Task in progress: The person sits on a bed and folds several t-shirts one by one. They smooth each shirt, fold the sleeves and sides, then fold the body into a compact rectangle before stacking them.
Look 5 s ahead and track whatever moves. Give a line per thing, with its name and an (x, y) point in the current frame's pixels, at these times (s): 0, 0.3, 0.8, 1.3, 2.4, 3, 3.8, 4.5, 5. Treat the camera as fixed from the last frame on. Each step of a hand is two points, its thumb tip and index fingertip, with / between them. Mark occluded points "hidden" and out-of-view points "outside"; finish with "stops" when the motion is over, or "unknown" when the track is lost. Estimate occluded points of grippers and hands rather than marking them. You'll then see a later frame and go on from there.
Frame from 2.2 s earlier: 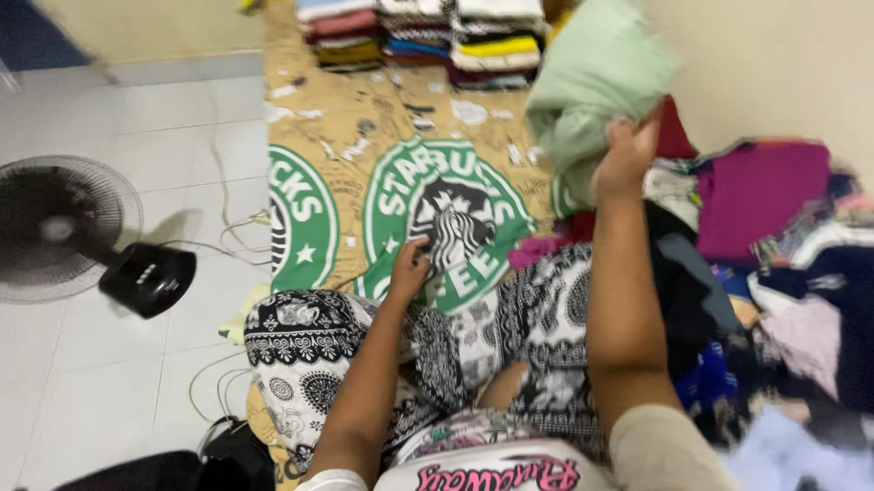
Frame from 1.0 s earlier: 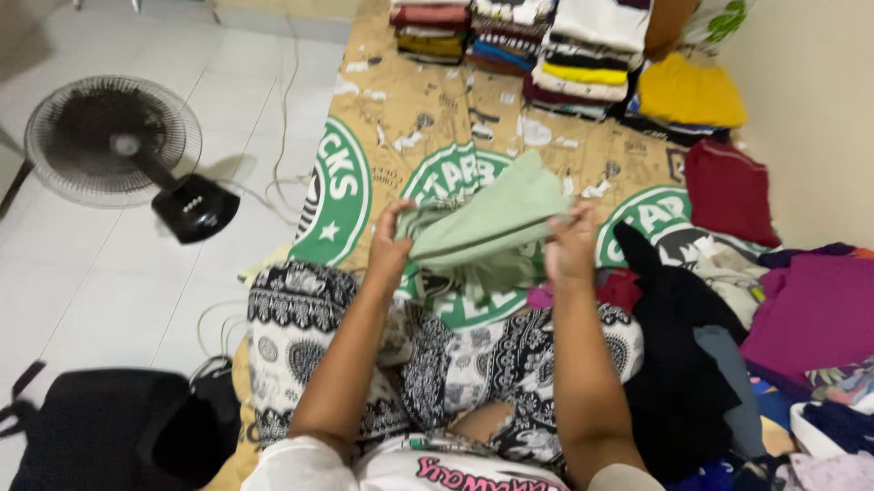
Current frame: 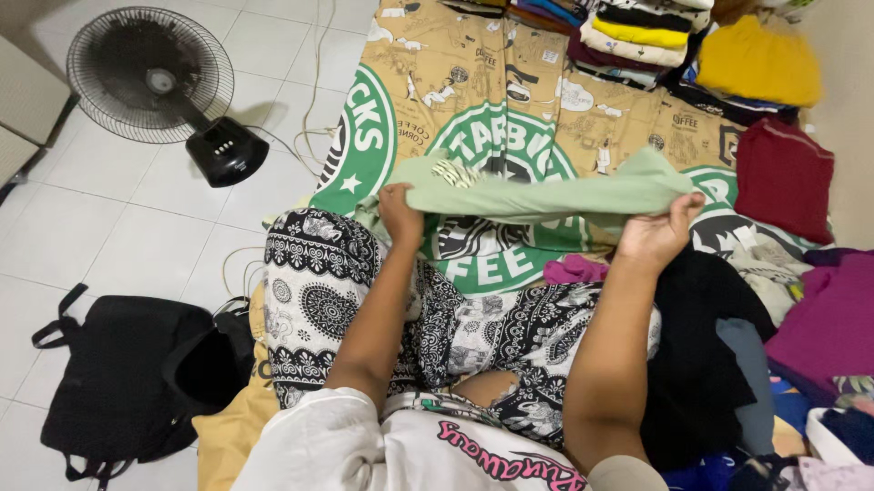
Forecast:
light green printed t-shirt: (526, 195) (490, 179) (468, 200) (487, 201) (489, 205) (508, 223) (517, 239) (530, 234) (521, 207)
left hand: (413, 202)/(408, 180) (384, 161)/(373, 147) (378, 193)/(349, 160) (431, 207)/(438, 173) (437, 148)/(437, 146) (501, 253)/(479, 207) (474, 251)/(476, 231) (469, 245)/(477, 212) (395, 166)/(399, 151)
right hand: (689, 196)/(699, 195) (703, 207)/(720, 204) (564, 196)/(573, 184) (483, 204)/(491, 176) (517, 219)/(532, 174) (503, 207)/(508, 186) (487, 249)/(490, 233) (635, 189)/(624, 170) (651, 210)/(656, 188)

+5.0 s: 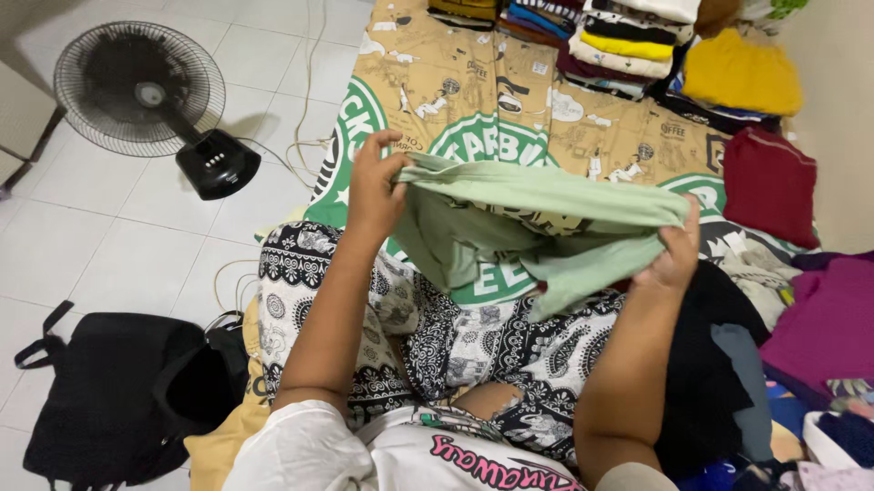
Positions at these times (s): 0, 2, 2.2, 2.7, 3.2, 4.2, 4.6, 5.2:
light green printed t-shirt: (533, 222) (633, 170) (564, 163) (470, 179) (494, 180) (517, 104) (487, 44) (468, 196)
left hand: (404, 180)/(408, 166) (508, 285)/(512, 276) (477, 252)/(485, 250) (485, 256)/(499, 258) (464, 243)/(473, 231) outside (216, 10)/outside (329, 240)/(318, 208)
right hand: (665, 225)/(669, 202) outside (463, 34)/outside (539, 245)/(544, 263) (578, 212)/(570, 200) outside unknown

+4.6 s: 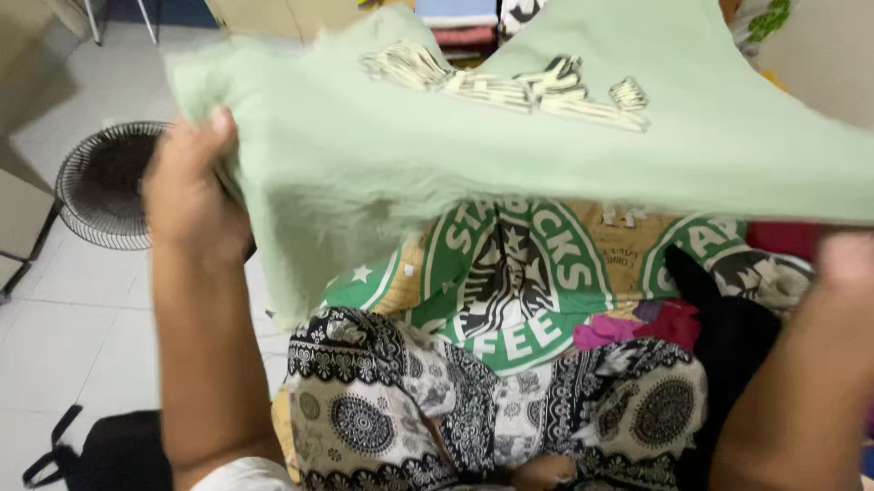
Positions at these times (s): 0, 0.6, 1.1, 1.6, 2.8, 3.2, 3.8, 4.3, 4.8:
light green printed t-shirt: (498, 123) (483, 249) (485, 201) (491, 209) (490, 214) (537, 231) (540, 258) (555, 122) (512, 165)
left hand: (222, 130)/(232, 115) (347, 315)/(332, 282) (363, 214)/(346, 199) (378, 266)/(364, 259) (377, 256)/(374, 238) (314, 221)/(312, 208) (224, 184)/(211, 147) (280, 81)/(280, 56) (309, 208)/(308, 182)

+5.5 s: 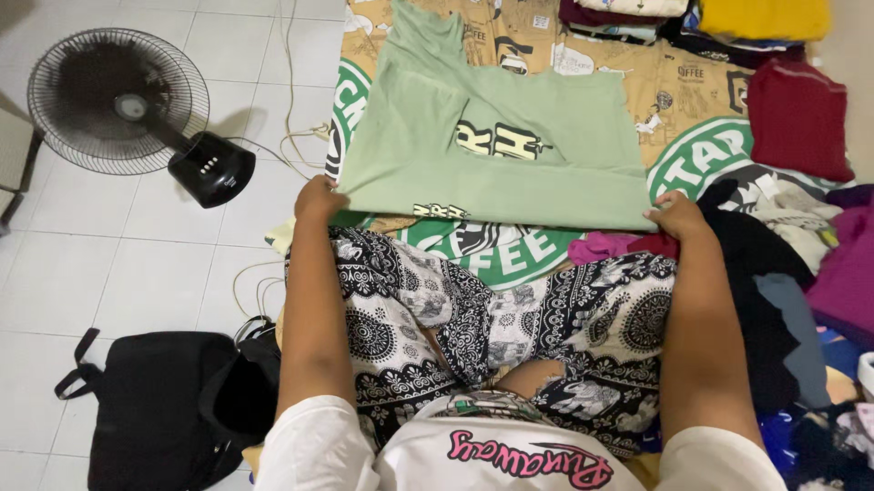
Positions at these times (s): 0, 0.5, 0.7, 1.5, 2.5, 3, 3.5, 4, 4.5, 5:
light green printed t-shirt: (489, 143) (487, 150) (491, 154) (490, 164) (494, 150) (488, 150) (501, 168) (506, 163) (506, 154) (504, 139)
left hand: (347, 203)/(333, 190) (345, 197)/(333, 183) (375, 177)/(370, 139) (399, 162)/(381, 133) (366, 201)/(346, 192) (368, 175)/(353, 152) (405, 143)/(384, 115) (389, 123)/(379, 114) (374, 117)/(377, 114) (404, 134)/(391, 97)
right hand: (636, 213)/(654, 199) (629, 219)/(647, 194) (620, 177)/(631, 162) (615, 97)/(625, 98) (632, 205)/(649, 203) (625, 183)/(630, 165) (626, 203)/(631, 200) (631, 195)/(632, 190) (630, 165)/(631, 156) (644, 146)/(670, 118)

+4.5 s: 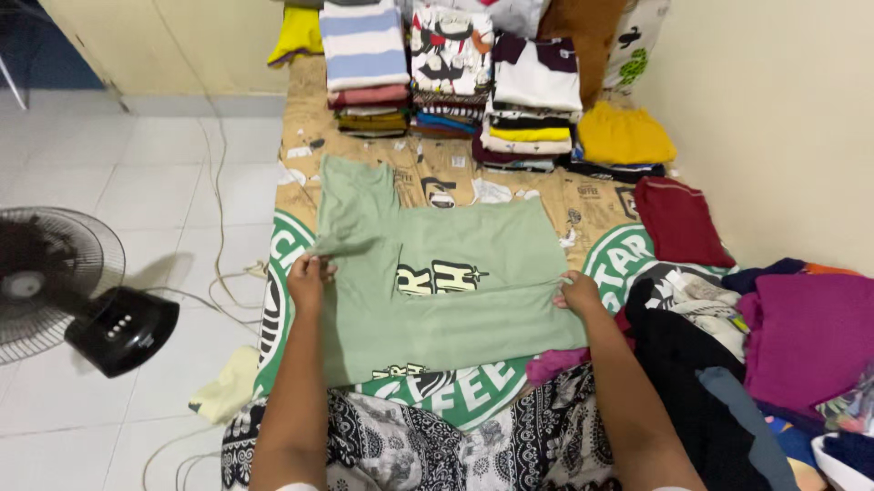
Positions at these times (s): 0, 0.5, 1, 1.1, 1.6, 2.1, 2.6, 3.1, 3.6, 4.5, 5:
light green printed t-shirt: (444, 284) (441, 272) (440, 255) (439, 254) (435, 266) (429, 272) (442, 274) (426, 272) (439, 272) (430, 281) (432, 281)
left hand: (313, 259)/(316, 255) (344, 273)/(329, 241) (335, 306)/(302, 281) (334, 311)/(305, 296) (315, 328)/(287, 314) (346, 286)/(327, 256) (336, 249)/(331, 234) (317, 248)/(325, 248) (331, 310)/(327, 310) (304, 277)/(281, 268) (306, 278)/(293, 274)
right hand: (555, 284)/(554, 275) (563, 270)/(579, 245) (565, 290)/(583, 287) (572, 286)/(588, 282) (584, 300)/(597, 288) (459, 305)/(452, 292) (379, 250)/(383, 250) (406, 234)/(411, 224) (419, 300)/(420, 297) (570, 288)/(585, 271) (568, 279)/(575, 281)

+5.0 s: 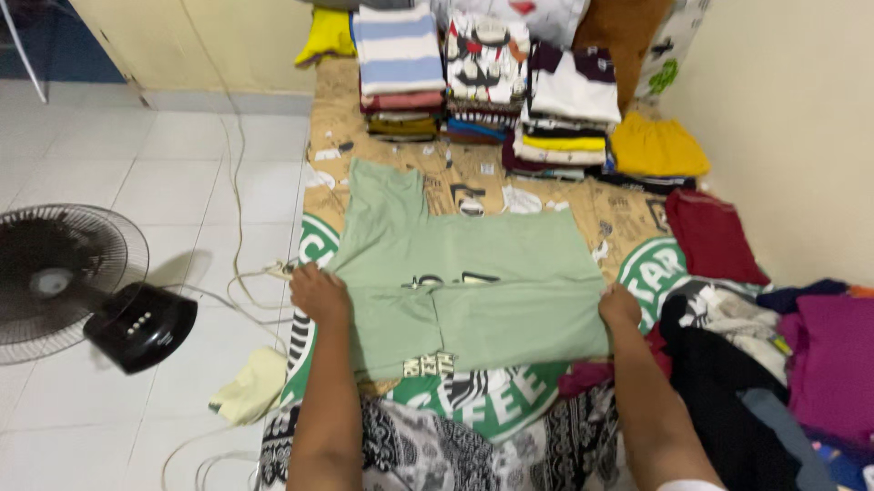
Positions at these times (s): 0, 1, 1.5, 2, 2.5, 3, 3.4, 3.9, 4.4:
light green printed t-shirt: (464, 284) (466, 292) (471, 290) (466, 318) (462, 306) (466, 307) (468, 315) (472, 299) (466, 314)
left hand: (338, 276)/(325, 271) (368, 245)/(347, 216) (370, 200)/(366, 209) (331, 318)/(330, 312) (339, 324)/(323, 335) (335, 309)/(322, 306) (346, 303)/(351, 296) (344, 279)/(326, 259) (365, 303)/(356, 295)
right hand: (600, 286)/(607, 288) (569, 258)/(578, 232) (566, 239)/(574, 240) (591, 309)/(588, 290) (590, 314)/(583, 302) (590, 313)/(588, 309) (425, 307)/(431, 302) (420, 285)/(427, 289) (434, 309)/(439, 307)

